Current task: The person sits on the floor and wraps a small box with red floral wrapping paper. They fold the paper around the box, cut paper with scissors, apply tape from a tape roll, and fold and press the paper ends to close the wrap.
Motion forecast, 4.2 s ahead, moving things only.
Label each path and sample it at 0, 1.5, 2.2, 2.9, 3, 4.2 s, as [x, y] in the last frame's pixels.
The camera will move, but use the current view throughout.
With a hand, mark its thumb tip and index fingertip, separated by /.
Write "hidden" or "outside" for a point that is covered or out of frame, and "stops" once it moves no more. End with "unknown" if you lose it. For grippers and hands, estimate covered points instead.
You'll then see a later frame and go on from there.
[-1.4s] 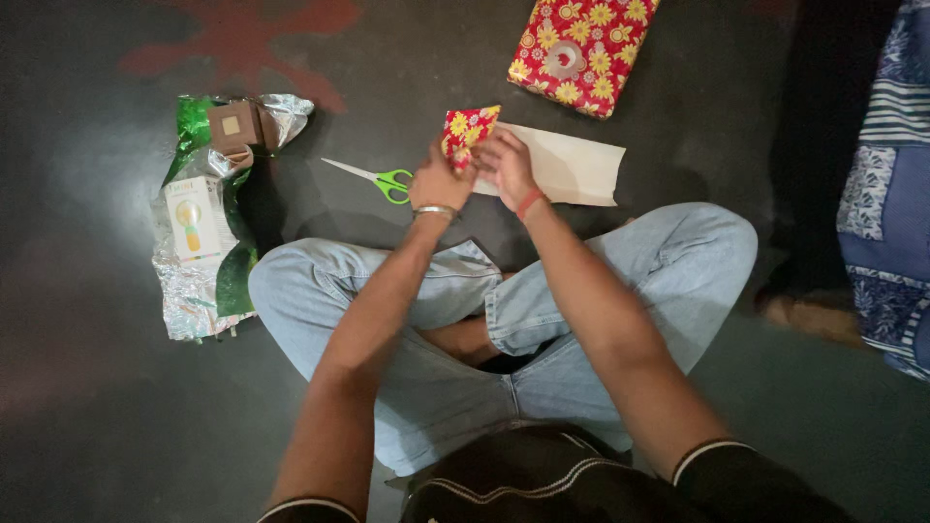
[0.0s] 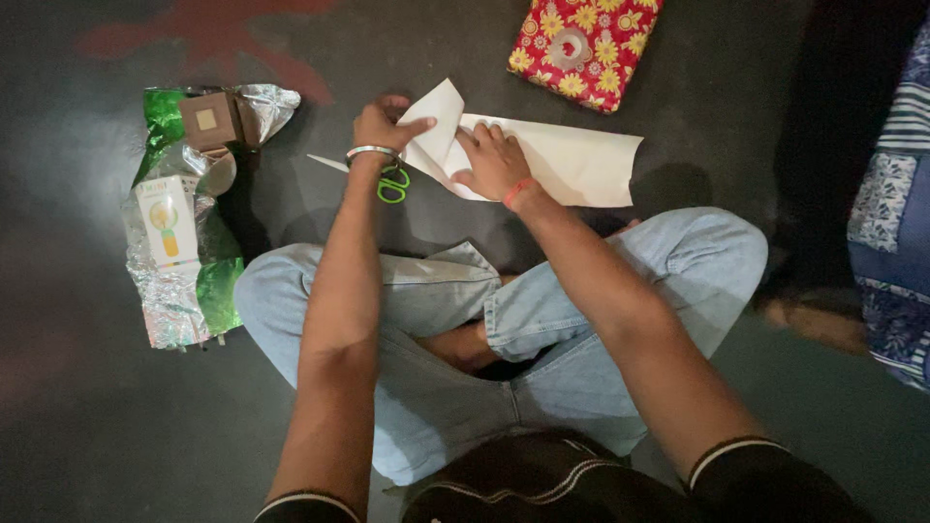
small scrap of floral wrapping paper: [433, 123] [423, 155] [423, 153] [421, 157] [421, 158] [413, 169]
left hand: [426, 123]/[403, 111] [392, 116]/[383, 122] [385, 124]/[377, 129] [385, 138]/[375, 145] [385, 139]/[374, 148] [379, 164]/[371, 167]
right hand: [455, 181]/[458, 129] [458, 156]/[458, 113] stops

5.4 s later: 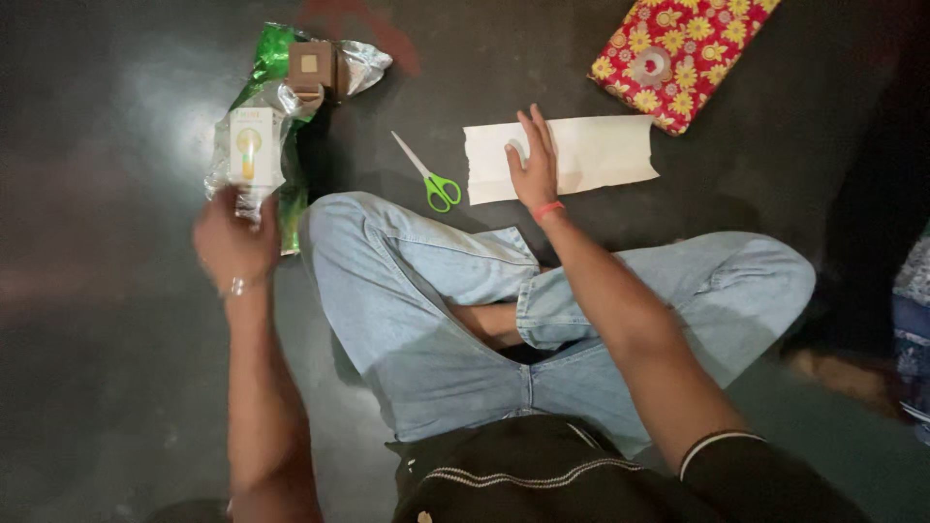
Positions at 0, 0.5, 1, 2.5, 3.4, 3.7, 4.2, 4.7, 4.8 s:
red floral wrapping paper sheet with white back: [564, 155] [577, 168] [567, 166] [556, 163] [564, 145] [550, 133] [520, 148] [523, 163] [525, 173]
small brown box: [311, 65] [297, 44] [332, 19] [474, 97] [514, 119] [494, 103] [477, 74] [524, 112] [535, 133]
left hand: [271, 203]/[243, 195] [314, 47]/[252, 27] [356, 38]/outside [451, 114]/[480, 98] [489, 135]/[512, 116] [483, 123]/[490, 86] [470, 83]/[458, 66] [524, 138]/[514, 79] [533, 160]/[539, 102]
right hand: [510, 149]/[520, 117] [522, 158]/[533, 136] [531, 142]/[539, 125] [572, 135]/[573, 139] [591, 125]/[585, 122] [578, 128]/[574, 125] [546, 163]/[561, 153] [600, 131]/[645, 123] [605, 131]/[644, 113]

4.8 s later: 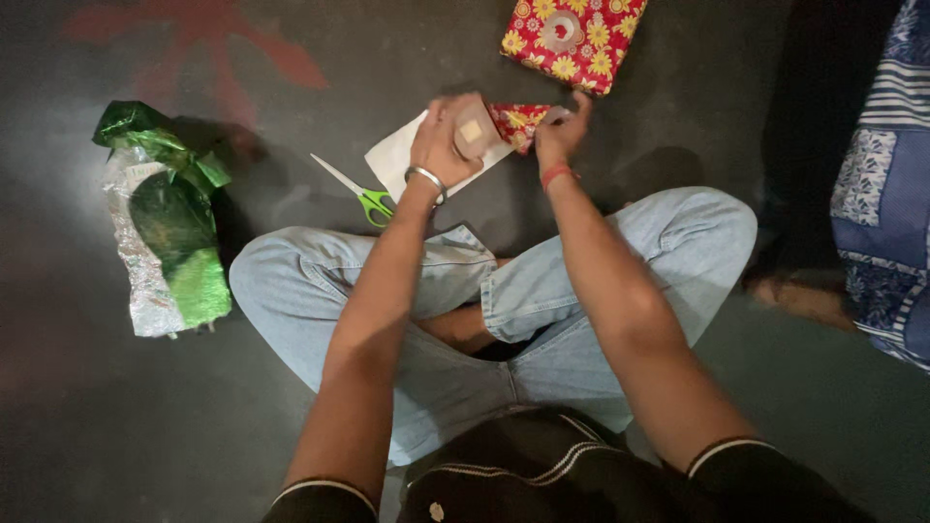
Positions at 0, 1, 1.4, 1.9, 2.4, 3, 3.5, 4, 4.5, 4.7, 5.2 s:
red floral wrapping paper sheet with white back: [472, 167] [460, 135] [460, 132] [444, 129] [429, 130] [452, 170] [441, 165] [459, 164] [461, 165] [467, 165] [448, 147]
small brown box: [471, 129] [484, 140] [488, 139] [485, 137] [484, 137] [478, 143] stops
left hand: [475, 155]/[468, 96] [482, 175]/[486, 113] [482, 171]/[480, 114] [483, 172]/[479, 111] [488, 166]/[476, 109] [494, 76]/[502, 51] [471, 88]/[484, 92] [477, 119]/[448, 102] [472, 137]/[452, 127] [475, 139]/[454, 124] [475, 137]/[455, 120]
right hand: [542, 111]/[576, 86] [521, 101]/[526, 112] [518, 139]/[518, 125] [509, 143]/[516, 107] [495, 151]/[487, 114] [498, 149]/[502, 126] [493, 150]/[495, 121] [484, 157]/[487, 123] [503, 150]/[490, 122] [498, 154]/[486, 123] [496, 168]/[488, 123]

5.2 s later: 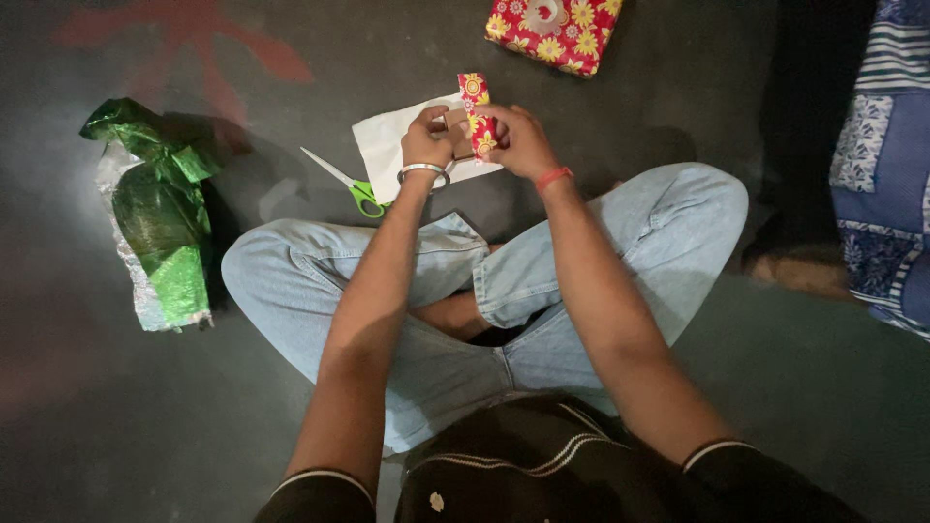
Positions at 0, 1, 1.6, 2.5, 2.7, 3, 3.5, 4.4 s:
red floral wrapping paper sheet with white back: [436, 138] [426, 147] [425, 147] [412, 154] [411, 155] [409, 155] [416, 155] [452, 146]
left hand: [464, 126]/[443, 110] [474, 169]/[449, 121] [474, 169]/[448, 118] [476, 174]/[448, 120] [475, 174]/[448, 120] [476, 173]/[449, 116] [474, 177]/[448, 110] [549, 51]/[555, 1]
right hand: [486, 157]/[476, 112] [491, 136]/[476, 99] [493, 136]/[494, 105] [492, 145]/[480, 123] [489, 147]/[479, 123] [491, 145]/[480, 123] [490, 149]/[479, 126] [483, 156]/[474, 131]

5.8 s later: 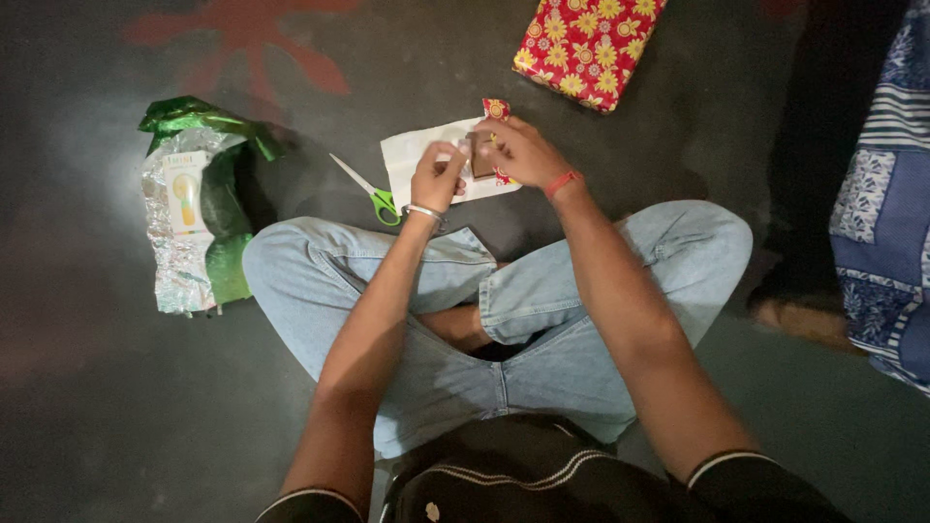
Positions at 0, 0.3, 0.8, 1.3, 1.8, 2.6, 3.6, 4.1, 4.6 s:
left hand: [464, 152]/[455, 155] [473, 156]/[471, 179] [465, 164]/[475, 169] [462, 164]/[476, 170] [462, 161]/[474, 180] stops
right hand: [487, 152]/[481, 133] [481, 164]/[466, 147] [485, 157]/[471, 142] [481, 163]/[471, 147] [483, 165]/[472, 148] [481, 165]/[473, 152] [479, 159]/[470, 146] [478, 169]/[469, 152] [479, 167]/[469, 155]

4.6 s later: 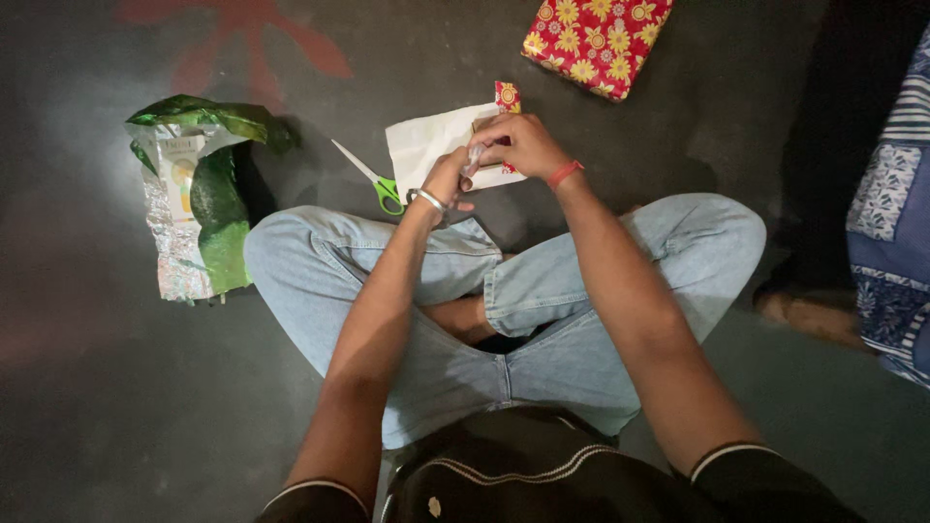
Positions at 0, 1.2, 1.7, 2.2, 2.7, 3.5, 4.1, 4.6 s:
clear tape roll: [472, 158] [470, 115] [466, 118] [465, 124] [463, 130] [452, 132] [437, 141] [446, 138]
left hand: [466, 152]/[474, 169] [479, 138]/[471, 112] [477, 137]/[468, 118] [476, 142]/[469, 124] [474, 145]/[467, 130] [463, 151]/[456, 133] [458, 140]/[443, 138] [459, 147]/[456, 137]
right hand: [484, 157]/[474, 144] [493, 120]/[491, 112] [489, 124]/[488, 114] [485, 126]/[484, 121] [484, 133]/[483, 128] [478, 131]/[476, 127] [471, 142]/[475, 136] [476, 146]/[479, 139]

